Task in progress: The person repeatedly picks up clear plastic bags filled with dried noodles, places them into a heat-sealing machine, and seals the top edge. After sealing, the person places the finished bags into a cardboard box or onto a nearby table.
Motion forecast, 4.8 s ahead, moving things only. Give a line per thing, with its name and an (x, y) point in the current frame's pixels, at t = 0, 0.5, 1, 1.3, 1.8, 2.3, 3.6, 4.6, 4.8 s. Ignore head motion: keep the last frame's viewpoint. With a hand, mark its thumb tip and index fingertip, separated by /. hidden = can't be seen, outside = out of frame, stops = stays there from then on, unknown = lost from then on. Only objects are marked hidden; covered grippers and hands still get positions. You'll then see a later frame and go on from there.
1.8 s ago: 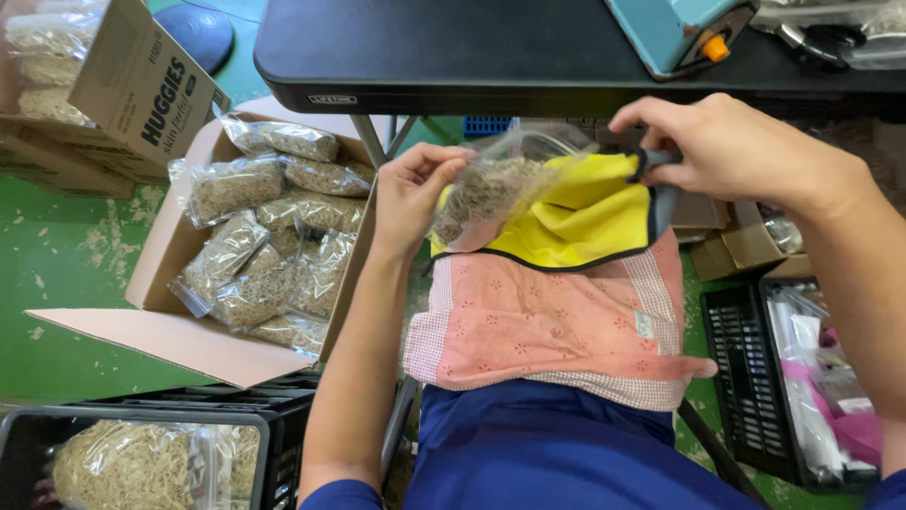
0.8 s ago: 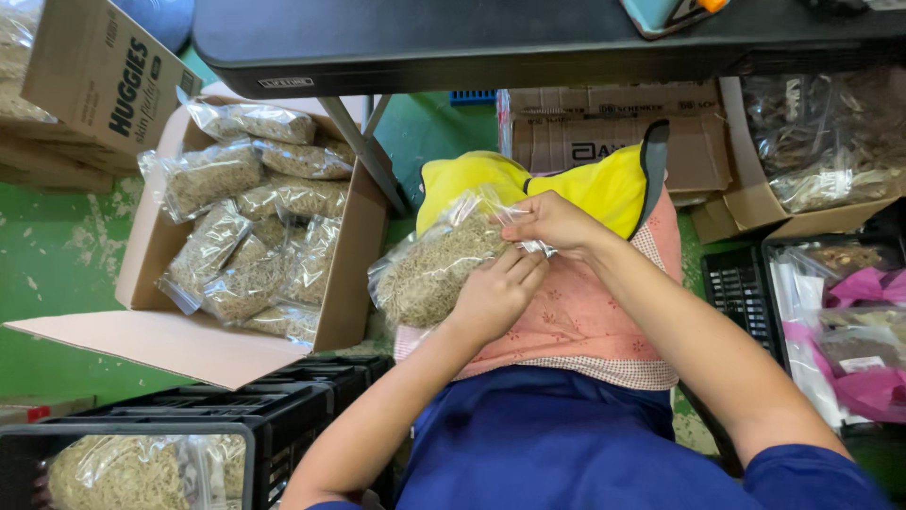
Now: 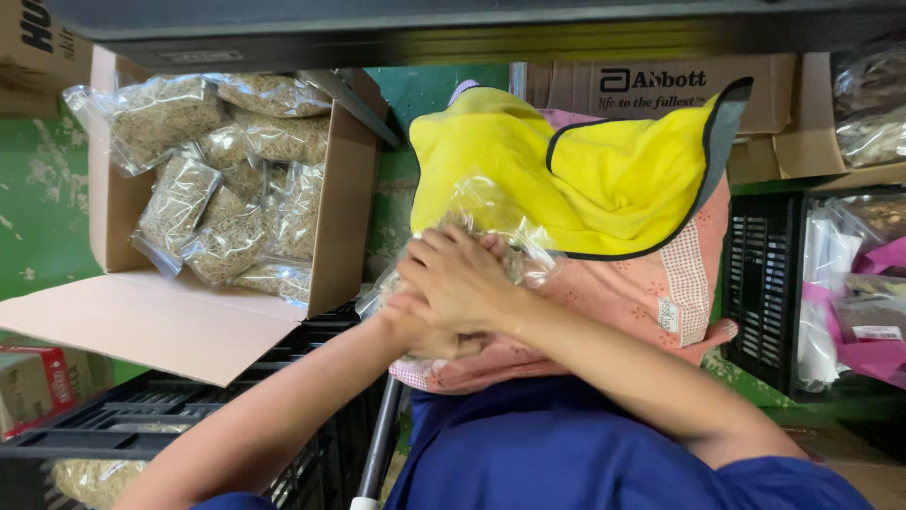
clear bag of dried noodles: (453, 262) (458, 265) (451, 255) (453, 250) (457, 247) (458, 250) (511, 250) outside outside
left hand: (491, 345)/(510, 271) (505, 344)/(508, 276) (509, 318)/(512, 231) (510, 317)/(515, 230) (509, 320)/(517, 232) (509, 324)/(517, 234) (387, 210)/(416, 164) outside outside
right hand: (397, 306)/(410, 275) (431, 292)/(437, 267) (551, 233)/(556, 214) (559, 244)/(555, 230) (541, 223)/(544, 220) (525, 210)/(527, 213) (608, 180)/(602, 177) unknown

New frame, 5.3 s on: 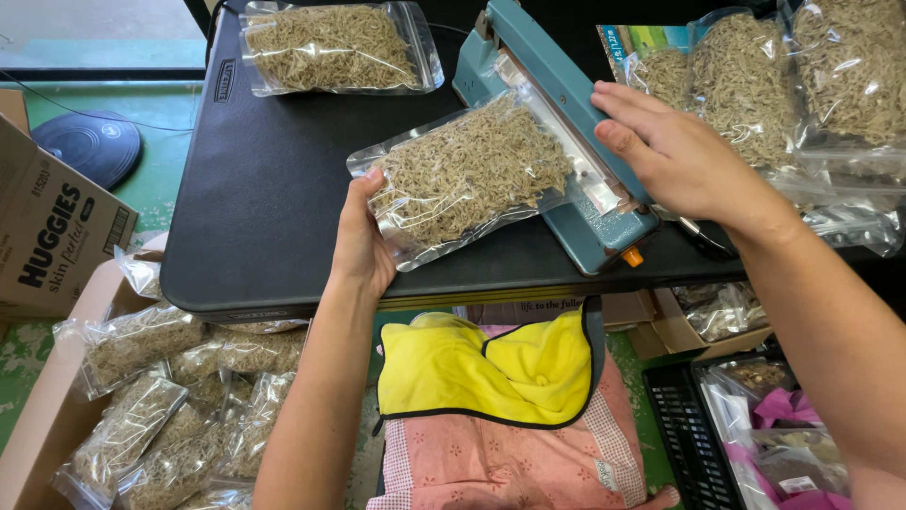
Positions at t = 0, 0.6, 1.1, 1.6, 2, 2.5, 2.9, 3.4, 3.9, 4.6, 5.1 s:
clear bag of dried noodles: (464, 177) (463, 175) (459, 176) (461, 177) (463, 172) (446, 173) (506, 237) (843, 223) (662, 156) stops
clear bag of dried noodles: (337, 50) (337, 50) (337, 50) (337, 50) (337, 50) (337, 50) (337, 50) (337, 50) (337, 50) (337, 50) (342, 82)
left hand: (374, 173)/(400, 164) (374, 172)/(395, 164) (366, 176)/(388, 170) (369, 174)/(396, 169) (371, 171)/(397, 163) (353, 175)/(385, 164) (390, 229)/(413, 208) (584, 228)/(597, 210) (461, 216)/(458, 206) (397, 156)/(379, 119) (399, 172)/(391, 131)
right hand: (603, 131)/(598, 98) (626, 151)/(613, 126) (621, 140)/(636, 169) (632, 136)/(644, 171) (632, 137)/(639, 172) (630, 128)/(629, 132) (666, 210)/(690, 150) outside (719, 206)/(722, 182) (406, 100)/(411, 64) (398, 181)/(393, 159)

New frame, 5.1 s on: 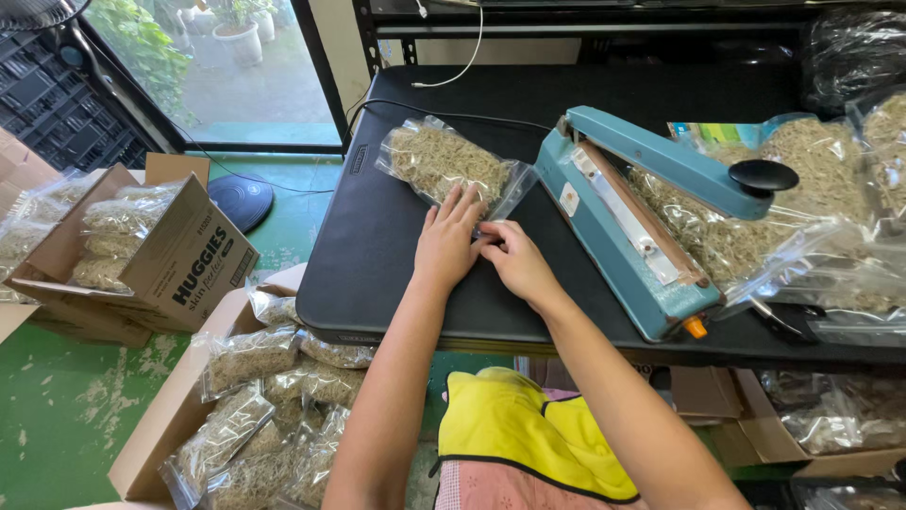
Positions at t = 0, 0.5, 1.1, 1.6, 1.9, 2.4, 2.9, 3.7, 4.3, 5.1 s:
clear bag of dried noodles: (450, 167) (508, 329) (496, 505) (493, 507) (499, 501) (534, 458) (559, 449) (512, 448) (511, 468) (514, 486)
yellow cloth with black trim: (517, 428) (517, 428) (517, 428) (517, 428) (517, 428) (517, 428) (588, 413) (554, 397) (543, 448) (546, 448)
left hand: (484, 239)/(482, 205) (473, 388)/(477, 378) (489, 431)/(489, 418) (476, 411)/(470, 409) (482, 398)/(478, 401) (505, 372)/(498, 378) (517, 368)/(507, 378) (496, 349)/(491, 355) (488, 409)/(489, 396) (508, 411)/(507, 404)
right hand: (483, 247)/(481, 227) (569, 360)/(571, 350) (523, 419)/(527, 417) (509, 443)/(505, 423) (500, 437)/(512, 417) (632, 445)/(637, 414) (666, 370)/(667, 370) (512, 435)/(522, 423) (531, 425)/(522, 397) (521, 418)/(510, 372)

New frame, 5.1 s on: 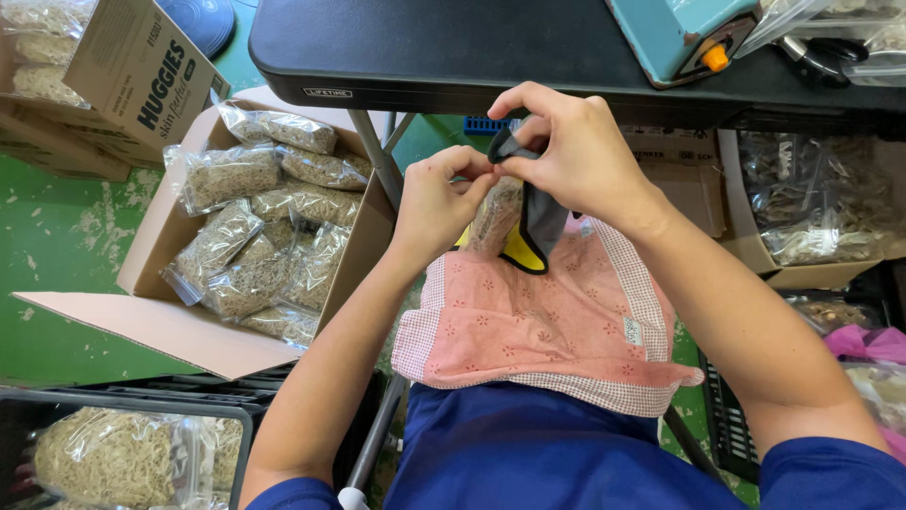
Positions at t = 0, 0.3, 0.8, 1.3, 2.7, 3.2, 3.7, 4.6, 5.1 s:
yellow cloth with black trim: (531, 220) (530, 226) (532, 232) (532, 267) (539, 228) (549, 237) (608, 244) stops
left hand: (494, 175)/(494, 169) (484, 169)/(485, 158) (479, 164)/(480, 160) (492, 122)/(489, 121) (468, 171)/(465, 171) (452, 177)/(451, 176) (454, 178)/(452, 178) (467, 188)/(464, 184) (508, 232)/(505, 162)
right hand: (506, 166)/(497, 113) (519, 176)/(501, 121) (519, 185)/(491, 132) (514, 266)/(486, 227) (527, 183)/(519, 134) (590, 194)/(556, 155) (589, 181)/(571, 104) (490, 167)/(477, 159) (547, 223)/(525, 157)

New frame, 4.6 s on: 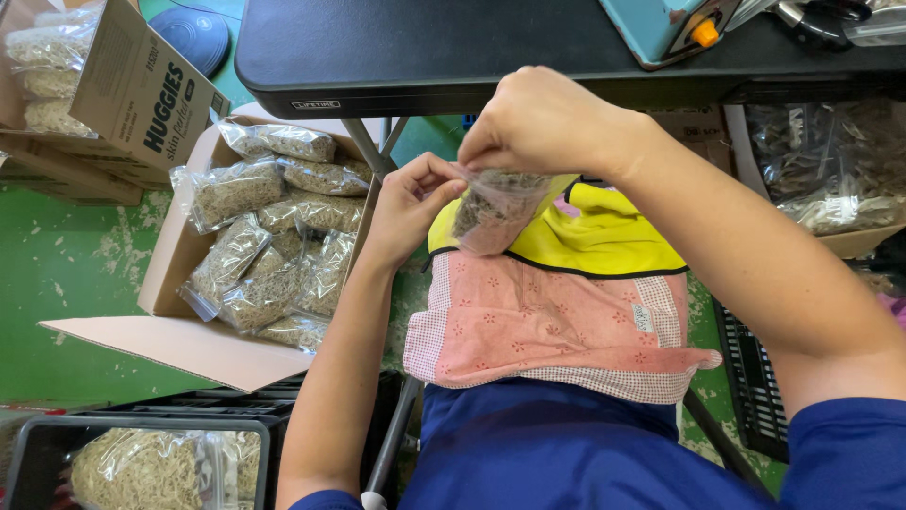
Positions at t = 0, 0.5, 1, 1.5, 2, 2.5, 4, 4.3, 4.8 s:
clear bag of dried noodles: (503, 205) (503, 197) (495, 234) (474, 267) (468, 262) stops
left hand: (461, 187)/(458, 183) (506, 227)/(497, 158) (489, 192)/(496, 185) (460, 186)/(434, 213) (500, 295)/(515, 236) (490, 307)/(506, 244) (494, 298)/(508, 234) stops
right hand: (480, 165)/(467, 158) (544, 215)/(517, 151) (517, 190)/(512, 183) (534, 245)/(529, 248) (536, 259)/(530, 262) (535, 279)/(524, 270) (511, 233)/(515, 236) (507, 229)/(508, 231) (485, 209)/(496, 211)

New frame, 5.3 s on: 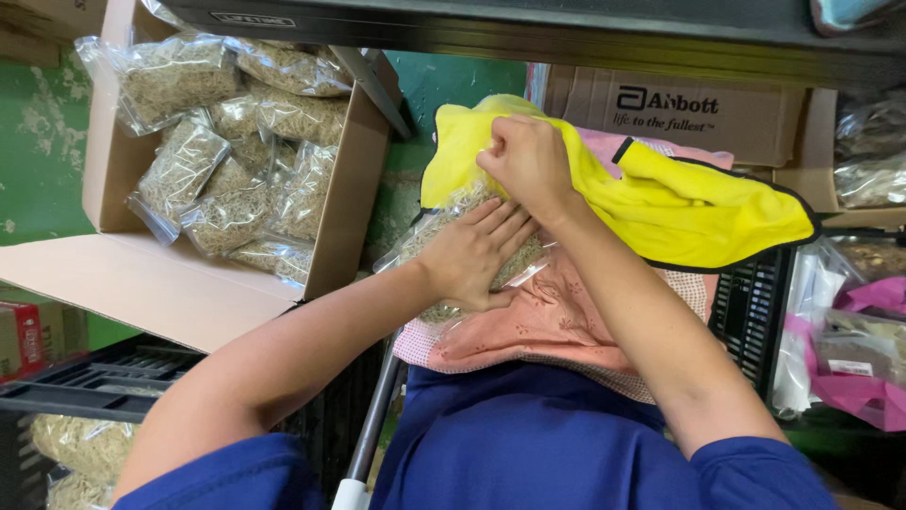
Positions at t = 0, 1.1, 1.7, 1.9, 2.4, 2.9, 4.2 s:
clear bag of dried noodles: (467, 248) outside outside outside outside outside outside
left hand: (513, 296)/(532, 212) outside outside outside outside outside outside

